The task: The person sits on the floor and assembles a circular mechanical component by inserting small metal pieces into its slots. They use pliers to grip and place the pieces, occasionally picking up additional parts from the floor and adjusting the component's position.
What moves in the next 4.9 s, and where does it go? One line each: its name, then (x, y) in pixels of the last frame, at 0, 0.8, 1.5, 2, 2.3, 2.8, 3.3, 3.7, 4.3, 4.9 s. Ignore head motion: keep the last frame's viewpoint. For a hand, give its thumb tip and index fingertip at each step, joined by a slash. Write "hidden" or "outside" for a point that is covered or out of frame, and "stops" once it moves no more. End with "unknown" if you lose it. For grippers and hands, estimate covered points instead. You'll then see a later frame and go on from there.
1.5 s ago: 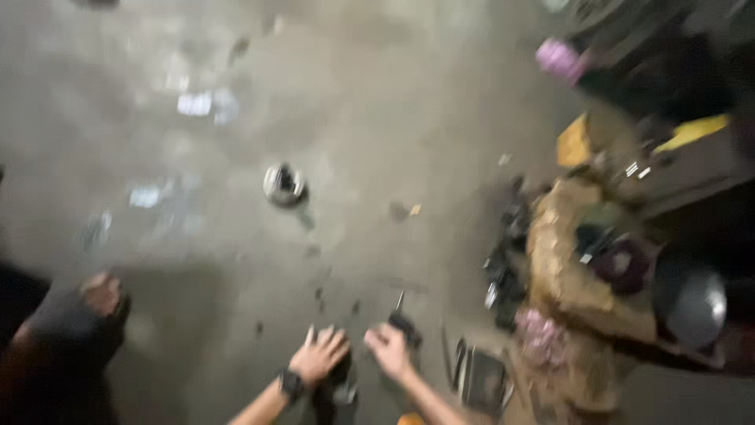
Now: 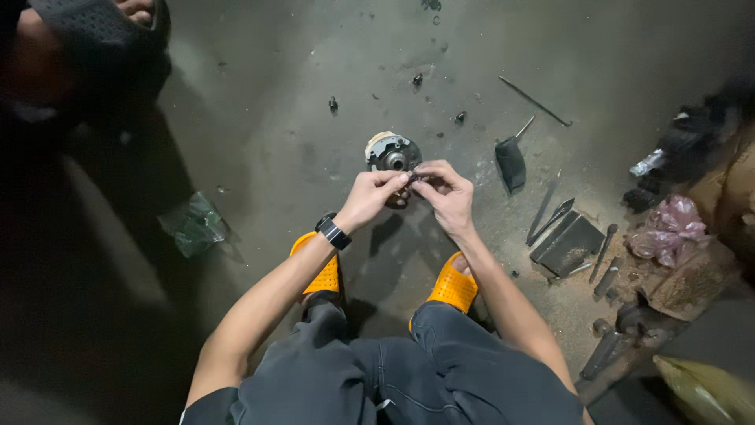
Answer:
round metal clutch assembly: (393, 158) (393, 158) (393, 158) (396, 163) (403, 162) (408, 175) (428, 213) (430, 215) (438, 231) (424, 218)
left hand: (405, 177)/(410, 174) (404, 187)/(407, 184) (401, 181)/(403, 178) (393, 202)/(394, 140) (390, 201)/(400, 136) (407, 209)/(400, 142) (434, 271)/(415, 160) (433, 262)/(435, 171) (436, 272)/(452, 191) (428, 260)/(430, 178)
right hand: (412, 182)/(416, 172) (410, 192)/(412, 183) (423, 170)/(422, 164) (414, 157)/(416, 155) (463, 169)/(469, 161) (467, 172)/(468, 178) (434, 241)/(433, 172) (420, 257)/(441, 178) (445, 243)/(423, 182) (418, 256)/(437, 177)

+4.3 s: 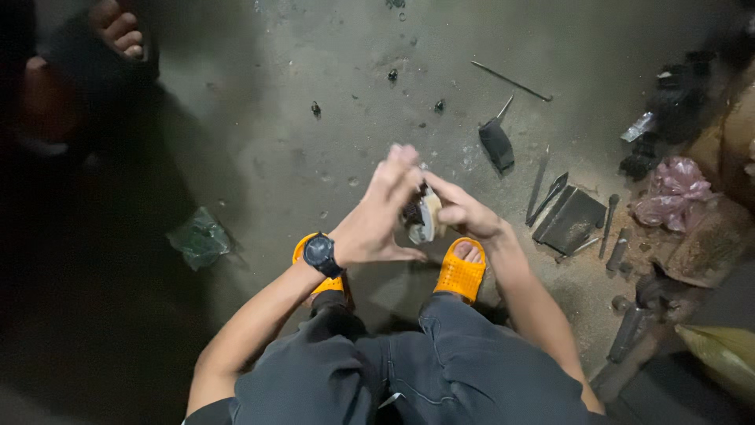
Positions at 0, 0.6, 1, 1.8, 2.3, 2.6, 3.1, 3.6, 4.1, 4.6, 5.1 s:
round metal clutch assembly: (422, 213) (409, 202) (422, 211) (407, 197) (412, 208) (400, 157) (377, 142) stops
left hand: (425, 253)/(424, 167) (416, 241)/(408, 161) (411, 240)/(435, 195) (416, 239)/(407, 157) (420, 247)/(412, 175) (391, 190)/(402, 134) (387, 182)/(399, 143) (376, 232)/(373, 217) (381, 234)/(378, 218) (379, 238)/(377, 220) (379, 230)/(377, 217)
right hand: (429, 222)/(404, 167) (403, 237)/(417, 161) (453, 195)/(416, 148) (401, 234)/(409, 160) (406, 246)/(419, 170) (425, 166)/(450, 135) (435, 59)/(434, 53) (407, 11)/(409, 13) (379, 123)/(378, 120) (373, 123)/(377, 122) (409, 12)/outside

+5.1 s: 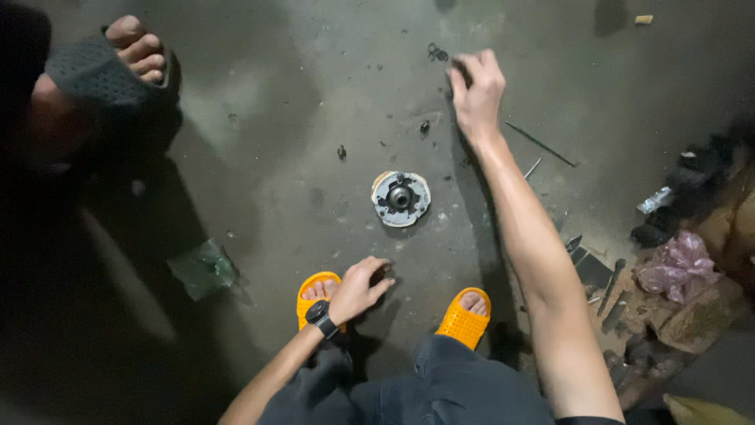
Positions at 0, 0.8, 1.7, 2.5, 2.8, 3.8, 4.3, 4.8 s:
left hand: (393, 281)/(391, 265) (399, 287)/(397, 269) (395, 289)/(394, 271) (394, 281)/(394, 269) (393, 282)/(392, 267) (351, 220)/(350, 207) (368, 217)/(367, 204) (381, 106)/(382, 93)
right hand: (451, 69)/(456, 58) (450, 176)/(447, 171) (423, 209)/(424, 209) (432, 41)/(440, 47) (435, 48)/(437, 44) (382, 214)/(388, 215) (444, 223)/(447, 220) (580, 253)/(591, 247)

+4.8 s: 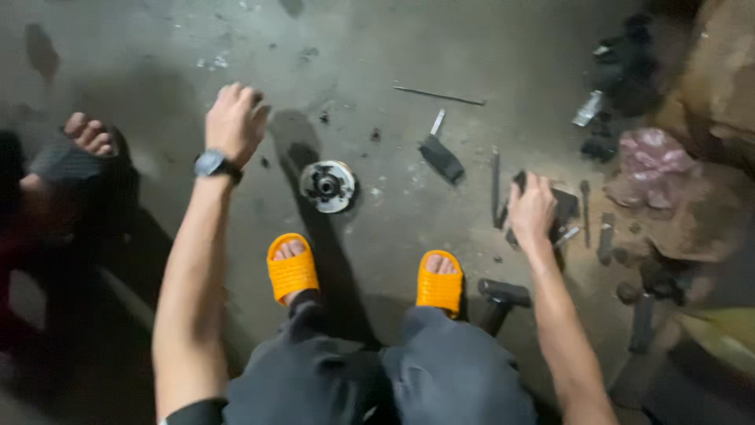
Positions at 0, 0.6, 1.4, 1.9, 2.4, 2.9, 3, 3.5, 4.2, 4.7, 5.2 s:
metal pliers: (514, 195) (541, 200) (390, 175) (320, 156) (322, 161) (331, 163) (340, 155) (345, 167) (353, 202) (355, 212) (345, 183)
left hand: (265, 110)/(257, 99) (294, 61)/(302, 52) (309, 68)/(311, 62) (289, 153)/(283, 148) (294, 153)/(290, 150) (292, 160)/(290, 164) (293, 180)/(293, 187) (298, 185)/(304, 187) (310, 162)/(308, 165) (321, 163)/(320, 163) (316, 174)/(314, 163)
right hand: (517, 183)/(528, 174) (564, 177)/(586, 172) (376, 181)/(375, 191) (311, 161)/(319, 182) (312, 166)/(334, 185) (323, 166)/(328, 187) (330, 160)/(327, 182) (317, 185)/(311, 186) (345, 203)/(353, 217) (349, 221)/(343, 222) (324, 171)/(331, 183)

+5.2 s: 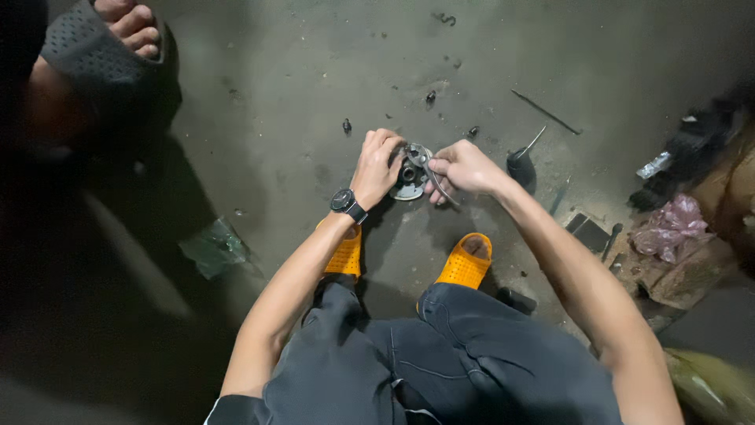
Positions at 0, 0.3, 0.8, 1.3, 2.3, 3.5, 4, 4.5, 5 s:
round metal clutch assembly: (409, 172) (407, 171) (407, 170) (406, 171) (407, 168) (421, 149) stops
metal pliers: (433, 176) (434, 172) (435, 163) (431, 159) (417, 142) (472, 179) (434, 148) (433, 146) (433, 156)
left hand: (400, 157)/(405, 145) (401, 154)/(405, 144) (401, 154)/(405, 145) (402, 154)/(406, 147) (400, 197)/(394, 144) (456, 106)/(450, 106) (425, 132)/(426, 129) (427, 138)/(429, 136) (425, 149)/(425, 145)
right hand: (428, 162)/(424, 175) (424, 159)/(425, 176) (423, 155)/(428, 172) (418, 152)/(431, 175) (423, 150)/(425, 157) (468, 185)/(457, 194) (440, 148)/(431, 180) (439, 154)/(435, 178) (435, 161)/(433, 190)

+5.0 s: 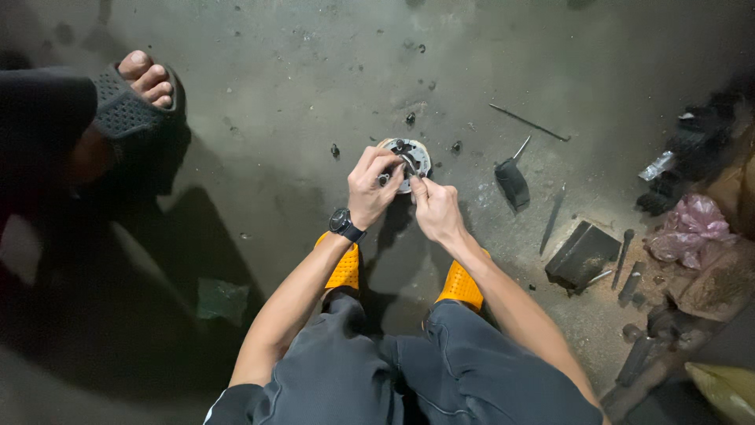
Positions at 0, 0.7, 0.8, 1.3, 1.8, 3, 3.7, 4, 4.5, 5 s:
round metal clutch assembly: (403, 165) (404, 172) (404, 179) (413, 187) (409, 174) stops
metal pliers: (413, 170) (447, 166) (457, 161) (455, 190) (461, 182) (430, 182) (433, 172) (430, 164) (425, 163) (407, 145)
left hand: (402, 164)/(401, 160) (388, 167)/(384, 166) (381, 187)/(379, 185) (385, 171)/(389, 171) (400, 141)/(399, 140) (399, 159)/(406, 147) (399, 158)/(405, 147) (399, 159)/(405, 147) (399, 160)/(404, 149) (401, 202)/(390, 154)
right hand: (414, 175)/(418, 202) (442, 178)/(428, 191) (453, 171)/(439, 186) (454, 201)/(442, 205) (455, 191)/(443, 204) (421, 163)/(421, 178) (418, 152)/(423, 174) (418, 152)/(424, 172) (422, 150)/(430, 173) (415, 149)/(415, 159)

